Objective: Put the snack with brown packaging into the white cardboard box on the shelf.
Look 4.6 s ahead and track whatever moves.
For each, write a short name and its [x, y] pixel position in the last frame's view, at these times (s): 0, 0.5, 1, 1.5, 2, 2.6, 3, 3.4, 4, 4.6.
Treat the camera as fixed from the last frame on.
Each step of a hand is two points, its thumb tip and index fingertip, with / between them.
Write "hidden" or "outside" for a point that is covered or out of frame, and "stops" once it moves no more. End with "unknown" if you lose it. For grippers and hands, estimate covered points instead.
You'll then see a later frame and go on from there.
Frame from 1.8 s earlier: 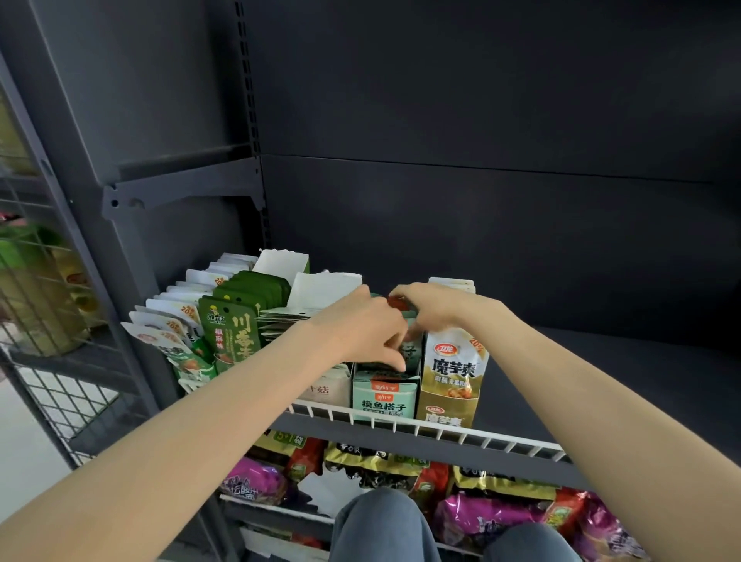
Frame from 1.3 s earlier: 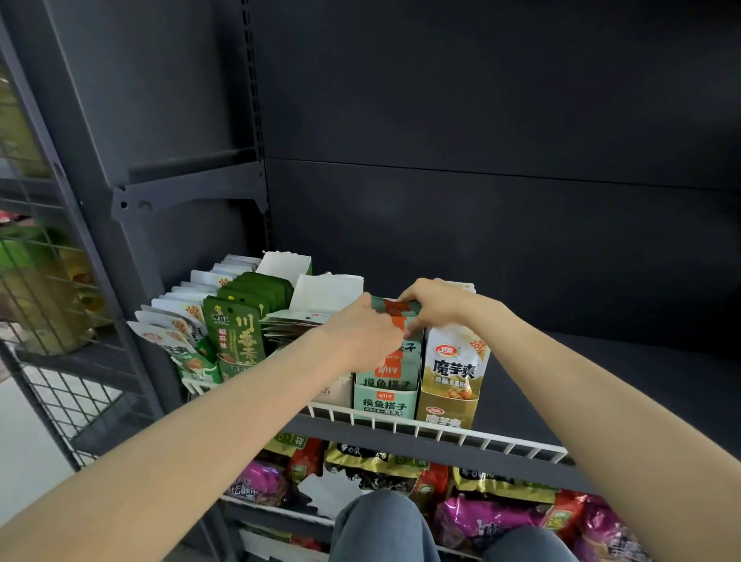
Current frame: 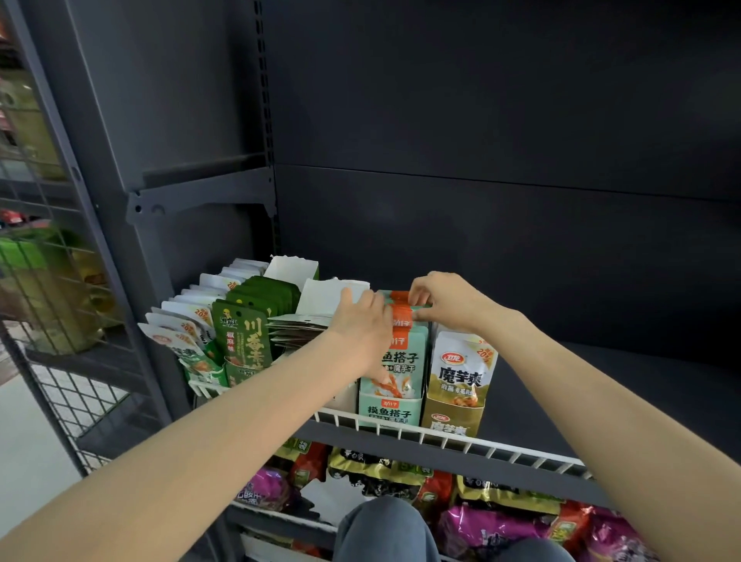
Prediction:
beige-brown snack packets with red labels: [296, 331] [296, 331] [296, 331] [296, 331] [296, 331] [296, 331] [296, 331] [296, 331] [296, 331] [323, 340]
left hand: [394, 372]/[385, 303] [401, 355]/[395, 293] [398, 353]/[396, 297] [389, 351]/[390, 299] [377, 347]/[386, 290] [393, 343]/[399, 279] [398, 331]/[403, 280] [415, 332]/[411, 300] [408, 323]/[407, 288] [312, 331]/[323, 317]
right hand: [408, 312]/[408, 302] [410, 315]/[406, 299] [404, 327]/[405, 319] [397, 332]/[393, 339] [393, 344]/[393, 311] [401, 336]/[415, 310] [419, 309]/[434, 271] [426, 308]/[442, 280] [407, 307]/[406, 295] [325, 343]/[326, 311]

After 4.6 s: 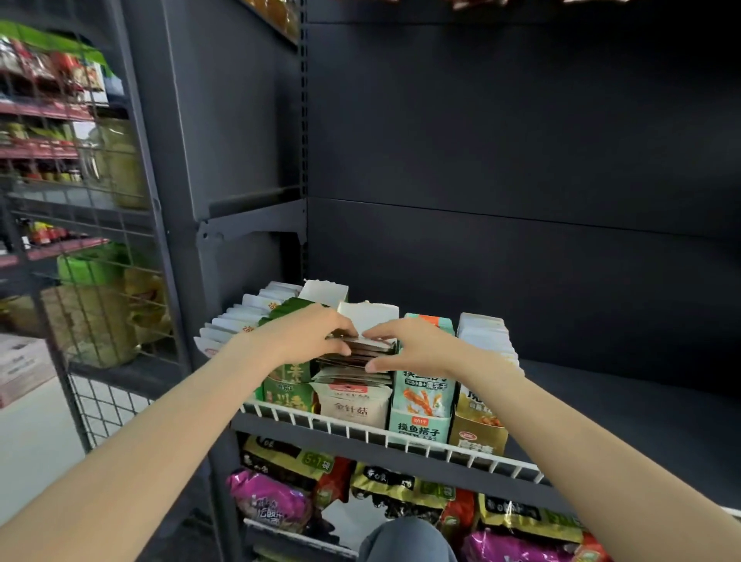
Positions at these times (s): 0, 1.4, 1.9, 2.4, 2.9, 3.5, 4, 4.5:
beige-brown snack packets with red labels: [357, 358] [361, 333] [364, 340] [366, 343] [368, 346] [365, 346] [369, 347] [362, 339]
left hand: [350, 348]/[358, 336] [362, 303]/[358, 292] [364, 368]/[366, 355] [353, 343]/[357, 344] [355, 352]/[358, 331] [359, 372]/[357, 365] [359, 366]/[357, 367] [345, 319]/[367, 304]
right hand: [364, 359]/[362, 330] [374, 322]/[370, 306] [375, 320]/[368, 297] [371, 327]/[363, 313] [371, 340]/[365, 321] [370, 338]/[362, 312] [374, 341]/[365, 317] [381, 306]/[377, 290]

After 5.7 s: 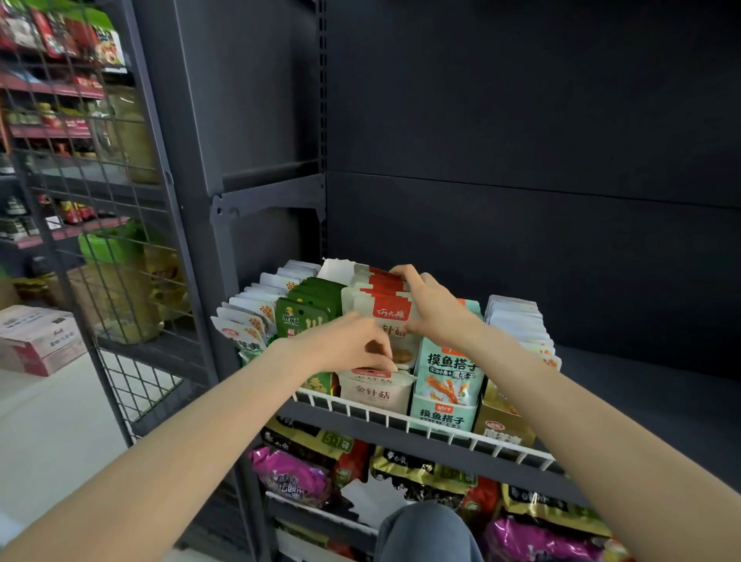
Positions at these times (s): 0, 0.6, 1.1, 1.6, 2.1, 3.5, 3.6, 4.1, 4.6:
beige-brown snack packets with red labels: [384, 315] [385, 320] [381, 326] [381, 324] [382, 323] [386, 343] stops
left hand: [398, 367]/[395, 360] [380, 366]/[374, 369] [377, 306]/[382, 309] [378, 321]/[379, 266] [400, 376]/[385, 351] [382, 352]/[376, 277] [384, 355]/[379, 275] [385, 358]/[385, 278] [400, 358]/[396, 285]
right hand: [396, 325]/[389, 268] [399, 325]/[389, 271] [409, 322]/[394, 285] [379, 340]/[387, 269] [390, 329]/[397, 276] [383, 348]/[402, 280] [385, 346]/[402, 278] [385, 350]/[399, 286] [381, 353]/[405, 284]

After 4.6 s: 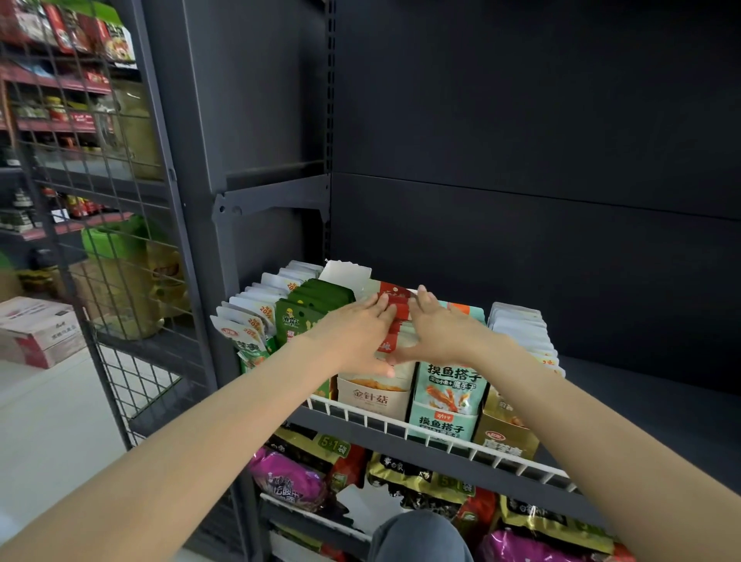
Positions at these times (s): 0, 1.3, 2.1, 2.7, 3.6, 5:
mint-green snack packets: [449, 380] [449, 380] [449, 380] [449, 380] [449, 380] [464, 369]
beige-brown snack packets with red labels: [388, 345] [389, 347] [384, 345] [382, 341] [384, 348] [377, 324]
left hand: [399, 363]/[397, 289] [391, 362]/[387, 281] [390, 361]/[388, 280] [386, 352]/[395, 270] [408, 297]/[406, 271] [482, 405]/[487, 314]
right hand: [380, 357]/[407, 288] [402, 298]/[388, 297] [383, 317]/[397, 285] [390, 332]/[406, 282] [395, 339]/[417, 282] [503, 311]/[528, 289]

